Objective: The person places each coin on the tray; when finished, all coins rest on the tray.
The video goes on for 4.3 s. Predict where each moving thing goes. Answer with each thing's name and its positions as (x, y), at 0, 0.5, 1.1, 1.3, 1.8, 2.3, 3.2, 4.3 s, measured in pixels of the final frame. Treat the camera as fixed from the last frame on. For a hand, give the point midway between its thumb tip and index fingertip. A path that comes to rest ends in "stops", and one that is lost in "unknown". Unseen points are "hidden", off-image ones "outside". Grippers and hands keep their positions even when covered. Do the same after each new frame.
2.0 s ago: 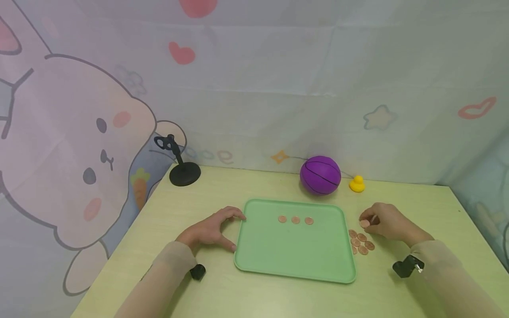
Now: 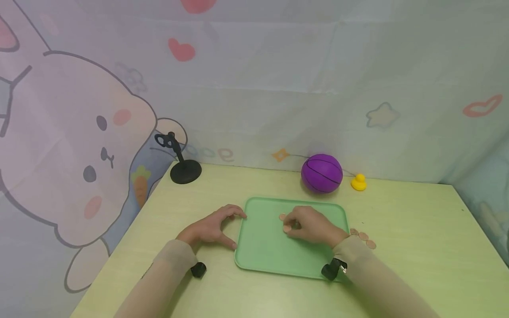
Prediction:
right hand: (285, 227) (281, 227) (279, 224) (278, 224) (304, 215) (335, 217) (343, 225) (344, 223)

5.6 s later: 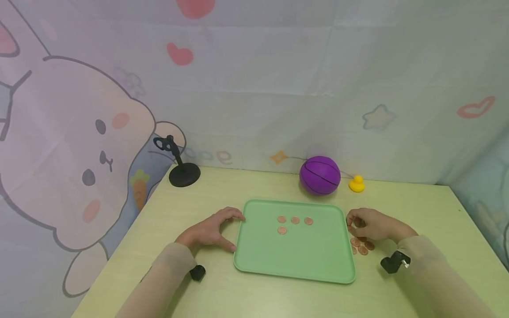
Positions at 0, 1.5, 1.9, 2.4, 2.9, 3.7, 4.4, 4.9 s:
copper coin: (352, 230) (350, 228) (351, 227) (352, 226) (353, 226) (353, 221) (337, 220) (321, 224)
right hand: (342, 225) (343, 225) (343, 225) (342, 223) (341, 223) (342, 220) (327, 218) (313, 221)

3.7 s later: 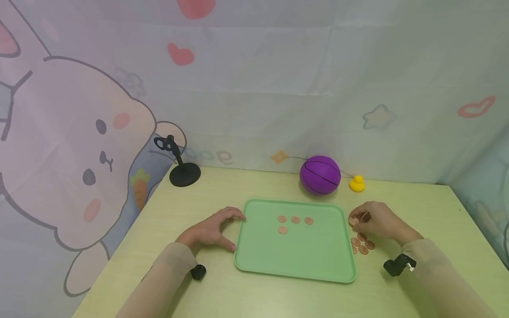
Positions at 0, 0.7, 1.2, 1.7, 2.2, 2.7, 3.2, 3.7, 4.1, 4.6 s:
copper coin: (353, 221) (337, 220) (321, 224) (307, 227) (301, 230) (299, 232) stops
right hand: (343, 219) (328, 218) (313, 221) (300, 224) (295, 226) (293, 228) (293, 229) (292, 228) (292, 228) (302, 223)

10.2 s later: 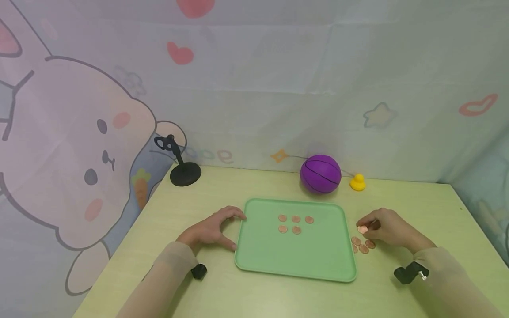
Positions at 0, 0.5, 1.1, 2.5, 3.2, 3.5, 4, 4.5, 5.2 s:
copper coin: (363, 229) (361, 227) (342, 221) (312, 230) stops
right hand: (351, 227) (350, 223) (333, 219) (305, 226) (304, 227) (305, 225) (338, 220) (357, 233) (360, 239)

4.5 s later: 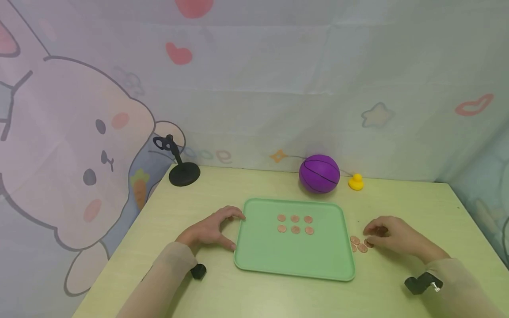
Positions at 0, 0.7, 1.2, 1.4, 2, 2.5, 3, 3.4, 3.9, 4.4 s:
copper coin: (369, 243) (370, 244) (370, 244) (369, 244) (369, 243) (370, 241) (369, 240) (370, 239) (351, 229) (321, 227)
right hand: (356, 233) (358, 238) (360, 238) (359, 238) (359, 239) (359, 236) (358, 237) (358, 236) (341, 227) (313, 225)

